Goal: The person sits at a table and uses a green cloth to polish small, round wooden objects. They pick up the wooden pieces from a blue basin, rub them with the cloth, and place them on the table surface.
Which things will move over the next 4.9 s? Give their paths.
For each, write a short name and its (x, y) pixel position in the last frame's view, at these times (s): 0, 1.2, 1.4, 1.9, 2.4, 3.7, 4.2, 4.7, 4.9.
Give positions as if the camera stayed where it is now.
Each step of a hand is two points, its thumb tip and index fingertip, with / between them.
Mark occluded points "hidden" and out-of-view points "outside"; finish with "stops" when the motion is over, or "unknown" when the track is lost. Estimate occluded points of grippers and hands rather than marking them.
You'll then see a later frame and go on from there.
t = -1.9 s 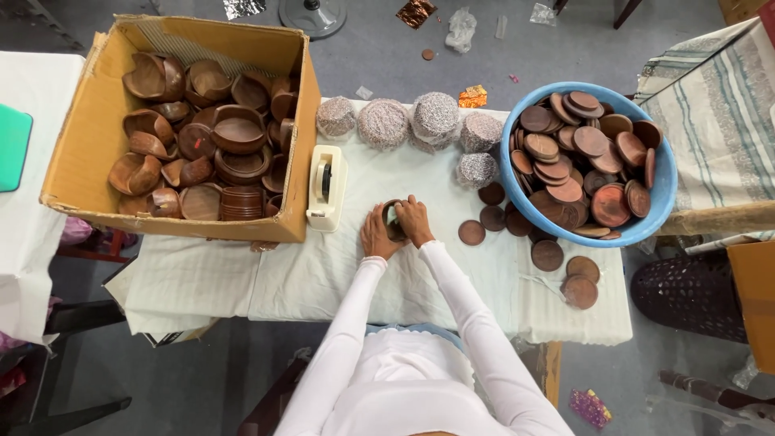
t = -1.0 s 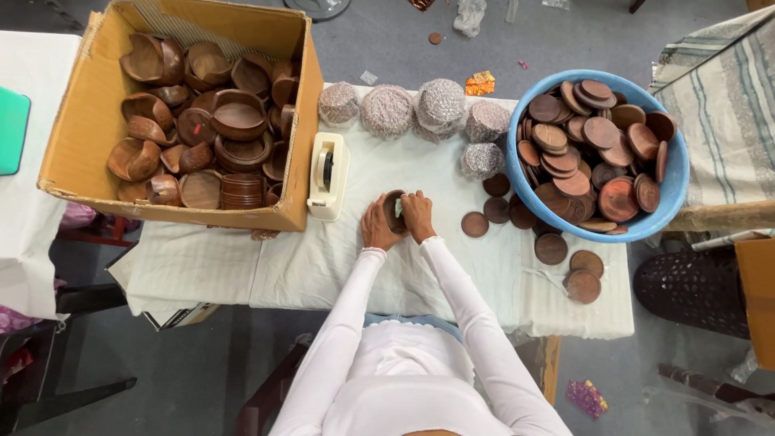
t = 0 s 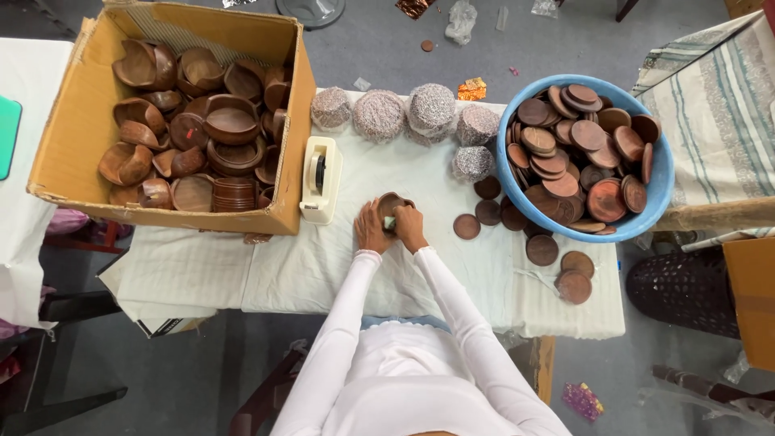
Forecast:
green cloth: (390, 222) (391, 204) (395, 215) (386, 202) (407, 203) (392, 179) (382, 207) (399, 184) (414, 202)
left hand: (402, 232)/(375, 197) (407, 230)/(373, 196) (407, 231)/(375, 195) (402, 233)/(374, 196) (403, 233)/(374, 197) (385, 210)/(383, 198) stops
right hand: (396, 219)/(396, 216) (398, 199)/(397, 197) (401, 214)/(403, 209) (389, 203)/(392, 199) (400, 202)/(406, 199) (391, 181)/(389, 174) (388, 217)/(383, 192) (399, 184)/(394, 174) (427, 196)/(413, 201)

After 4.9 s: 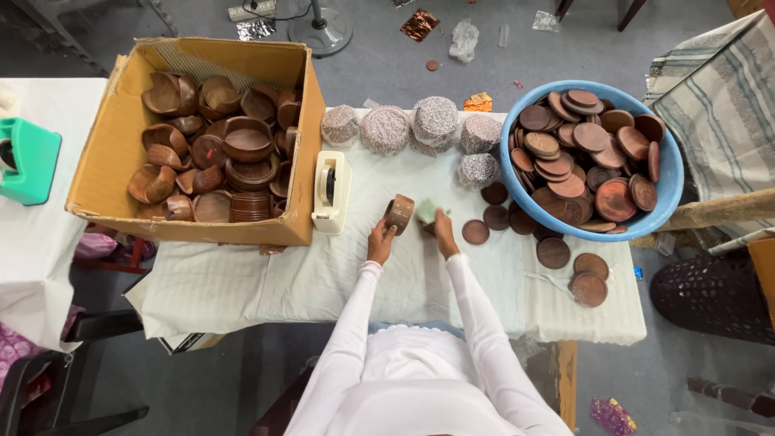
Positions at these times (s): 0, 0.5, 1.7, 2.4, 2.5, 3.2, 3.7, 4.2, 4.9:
notched wooden bowl: (400, 213) (393, 211) (386, 196) (399, 201) stops
green cloth: (426, 212) (432, 230) (415, 259) (510, 253) stops
light brown wooden coaster: hidden hidden hidden hidden hidden (586, 161) (472, 233) (415, 239) (418, 237)
bunch of dark wooden coasters: hidden hidden hidden hidden hidden hidden hidden (565, 169) (604, 160)
left hand: (396, 224)/(389, 214) (393, 226)/(394, 224) (392, 225)/(392, 205) (411, 232)/(404, 209) (414, 233)/(405, 209) (428, 232)/(411, 200) (460, 236)/(462, 228) (419, 237)/(413, 235) (419, 237)/(414, 237)
right hand: (438, 206)/(425, 211) (448, 229)/(430, 230) (426, 252)/(421, 270) (536, 205)/(543, 215) (553, 172)/(564, 174) (591, 154)/(600, 156) (487, 220)/(481, 229) (563, 192)/(564, 157) (601, 160)/(619, 161)

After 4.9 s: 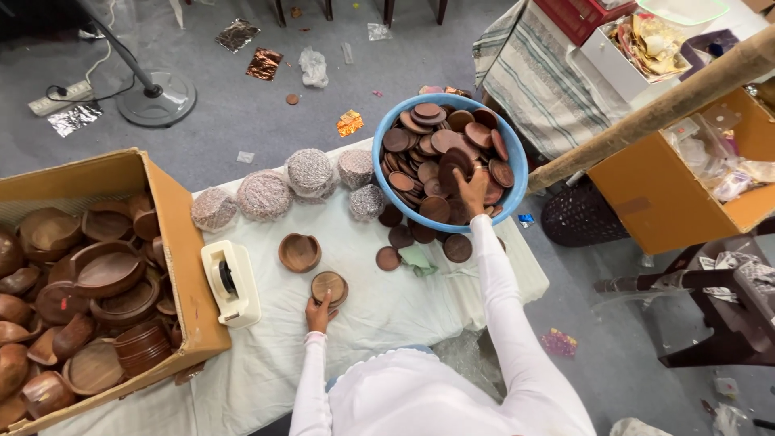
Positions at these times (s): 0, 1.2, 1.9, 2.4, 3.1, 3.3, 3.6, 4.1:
green cloth: (418, 259) (418, 259) (418, 259) (406, 271) (342, 292) (334, 286) (337, 299) (320, 313)
light brown wooden coaster: (329, 289) (339, 288) (339, 301) (329, 301) (331, 295) (330, 294) (329, 297) (314, 307)
tan wooden coaster: (327, 286) (333, 285) (329, 251) stops
bunch of dark wooden coasters: (455, 170) (300, 242) stops
left hand: (330, 289)/(326, 291) (342, 291)/(339, 287) (337, 311)/(333, 302) (325, 311)/(324, 304) (325, 305)/(324, 295) (327, 304)/(324, 293) (324, 305)/(322, 295) (308, 316)/(306, 306)
right hand: (456, 166)/(471, 160) (363, 278)/(362, 277) (375, 291)/(383, 276) (401, 279)/(403, 267) (339, 301)/(331, 295) (337, 290)/(328, 283) (338, 305)/(329, 301) (329, 316)/(319, 313)

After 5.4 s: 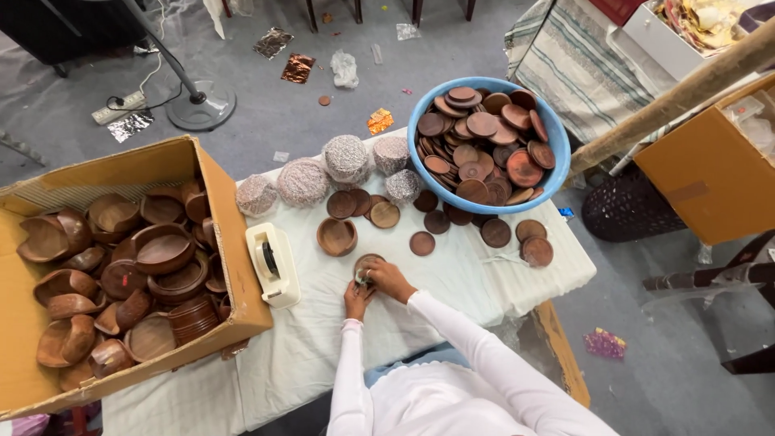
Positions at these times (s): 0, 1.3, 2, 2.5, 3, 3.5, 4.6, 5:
green cloth: (363, 277) (371, 275) (368, 269) (372, 269) (372, 265) (370, 266) (363, 279) (369, 255)
left hand: (364, 278)/(362, 271) (366, 277)/(365, 273) outside outside outside (369, 263)/(342, 229) (369, 283)/(349, 259) (380, 282)/(347, 260)

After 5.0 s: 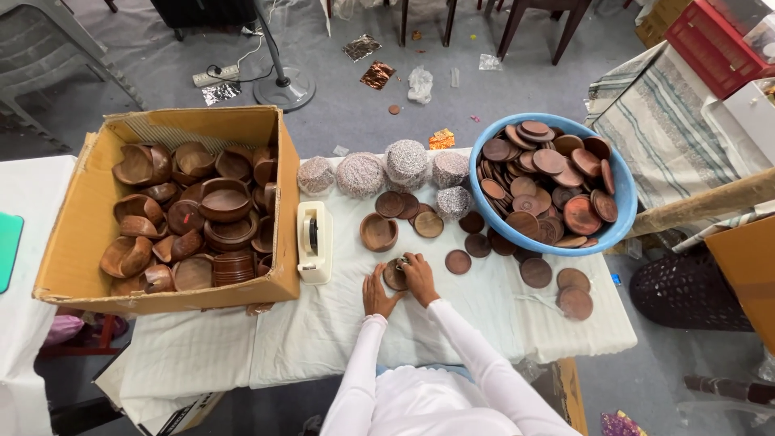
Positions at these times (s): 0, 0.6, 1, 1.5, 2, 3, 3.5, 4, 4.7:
green cloth: (402, 263) (404, 288) (402, 288) (415, 272) (405, 274) (393, 281) stops
right hand: (405, 271)/(396, 261) (407, 298)/(398, 291) (411, 281)/(423, 255) (429, 272)/(431, 259) (411, 271)/(423, 257) (399, 290)/(389, 280) (400, 277)/(381, 255) (398, 282)/(382, 262) (400, 288)/(394, 282)

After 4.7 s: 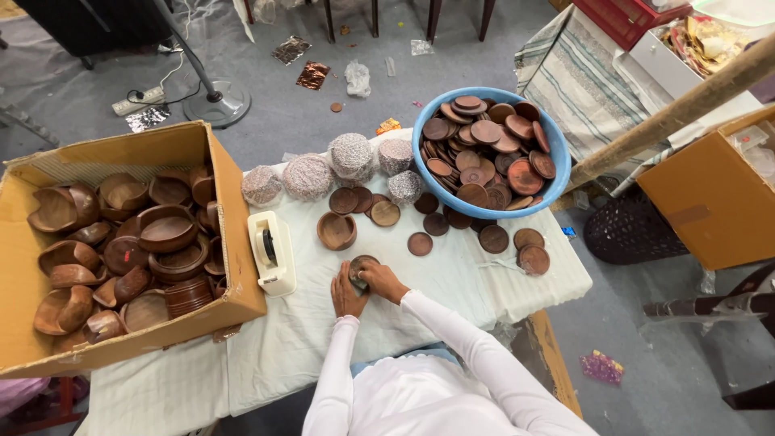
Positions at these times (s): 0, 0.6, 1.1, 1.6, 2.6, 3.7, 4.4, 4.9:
green cloth: (358, 279) (357, 284) (355, 281) (352, 280) (369, 269) (358, 270) (364, 270) (373, 271)
right hand: (366, 280)/(359, 275) (362, 288)/(351, 280) (362, 287)/(350, 274) (356, 280)/(349, 266) (376, 274)/(360, 265) (364, 278)/(351, 260) (365, 287)/(352, 263) (381, 282)/(365, 266)

